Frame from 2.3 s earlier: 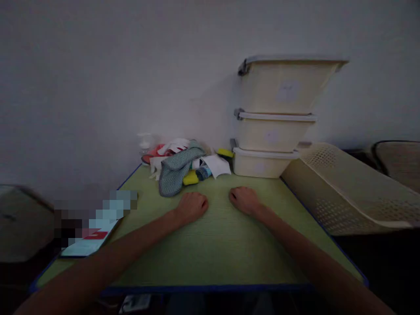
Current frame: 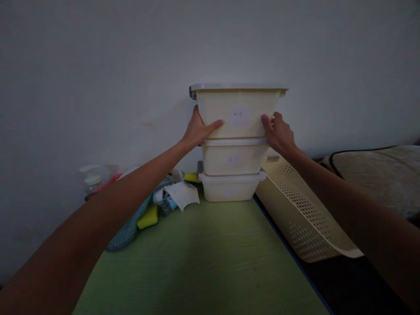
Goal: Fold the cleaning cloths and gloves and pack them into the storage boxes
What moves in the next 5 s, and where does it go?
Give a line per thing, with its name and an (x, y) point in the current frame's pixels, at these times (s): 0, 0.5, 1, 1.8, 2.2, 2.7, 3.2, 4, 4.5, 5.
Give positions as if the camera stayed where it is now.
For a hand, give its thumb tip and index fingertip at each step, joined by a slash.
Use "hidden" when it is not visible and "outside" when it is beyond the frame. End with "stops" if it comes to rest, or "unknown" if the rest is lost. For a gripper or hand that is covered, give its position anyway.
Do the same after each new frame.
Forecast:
cream plastic storage box: (237, 114) (238, 113) (240, 109) (238, 107) (207, 139) (181, 182) (182, 216) (181, 240) (181, 246) (180, 251)
white box lid with gray handle: (239, 87) (239, 85) (242, 78) (241, 57) (204, 88) (175, 132) (178, 178) (178, 204) (180, 207) (179, 211)
left hand: (222, 122)/(206, 104) (222, 129)/(204, 107) (222, 124)/(204, 102) (210, 134)/(182, 99) (172, 168)/(141, 124) (142, 214)/(112, 166) (148, 244)/(125, 204) (154, 266)/(132, 237) (151, 272)/(130, 233) (152, 275)/(132, 231)
right hand: (261, 114)/(267, 116) (256, 120)/(265, 117) (260, 116)/(268, 113) (267, 119)/(281, 111) (238, 152)/(260, 134) (215, 194)/(235, 171) (206, 228)/(221, 199) (200, 252)/(221, 228) (199, 258)/(210, 232) (198, 264)/(211, 238)

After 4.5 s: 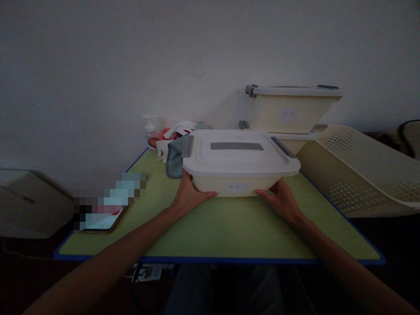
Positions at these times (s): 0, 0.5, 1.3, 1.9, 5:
cream plastic storage box: (236, 180) (236, 184) (236, 186) (238, 190) (238, 190)
white box lid with gray handle: (238, 150) (236, 153) (236, 155) (238, 157) (236, 164)
left hand: (215, 191)/(195, 165) (216, 194)/(197, 164) (215, 197)/(203, 169) (202, 197)/(205, 172) unknown
right hand: (255, 188)/(260, 175) (254, 192)/(261, 179) (255, 193)/(260, 181) (261, 193)/(264, 182) (281, 151)/(269, 143)

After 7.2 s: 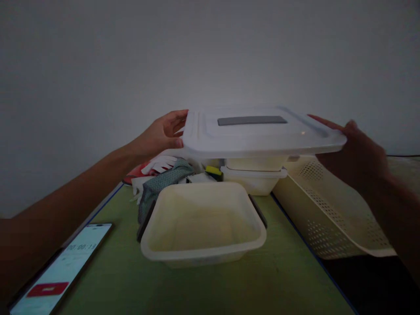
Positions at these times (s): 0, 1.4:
white box lid with gray handle: (255, 127) (263, 130)
left hand: (183, 142)/(196, 116) (229, 133)/(232, 126)

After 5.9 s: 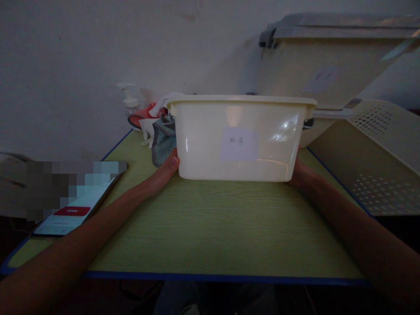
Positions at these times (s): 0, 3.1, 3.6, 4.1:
cream plastic storage box: (240, 138) (330, 162) (337, 164) (334, 157)
left hand: (174, 155)/(191, 148) (260, 180)/(260, 150) (261, 181)/(263, 157) (255, 187)/(258, 156)

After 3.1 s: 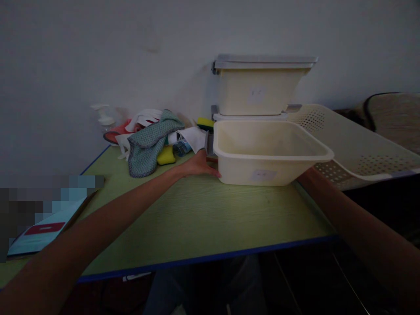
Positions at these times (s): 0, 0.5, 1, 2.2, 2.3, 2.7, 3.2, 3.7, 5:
gray-green cleaning cloth: (150, 144) (150, 144) (150, 144) (158, 138) (161, 140) (163, 142) (163, 143) (158, 136) (131, 95)
left hand: (221, 176)/(224, 152) (222, 177)/(226, 157) (219, 183)/(223, 157) (155, 156)/(141, 139) (160, 159)/(150, 144) (165, 164)/(160, 159) (167, 172)/(158, 154) (150, 145)/(144, 143) outside

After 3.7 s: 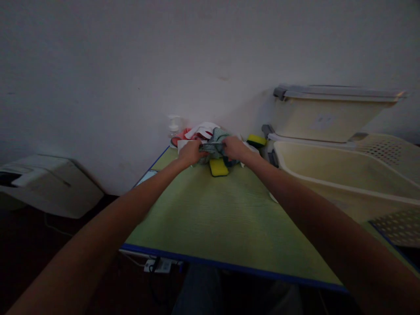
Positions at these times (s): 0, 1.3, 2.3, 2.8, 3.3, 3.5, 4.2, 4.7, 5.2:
gray-green cleaning cloth: (215, 147) (228, 118) (224, 222) (224, 222) (224, 223) (223, 220) stops
left hand: (207, 153)/(202, 151) (177, 78)/(164, 76) unknown
right hand: (224, 148)/(222, 151) (316, 66)/(301, 65) (322, 271)/(288, 264) unknown

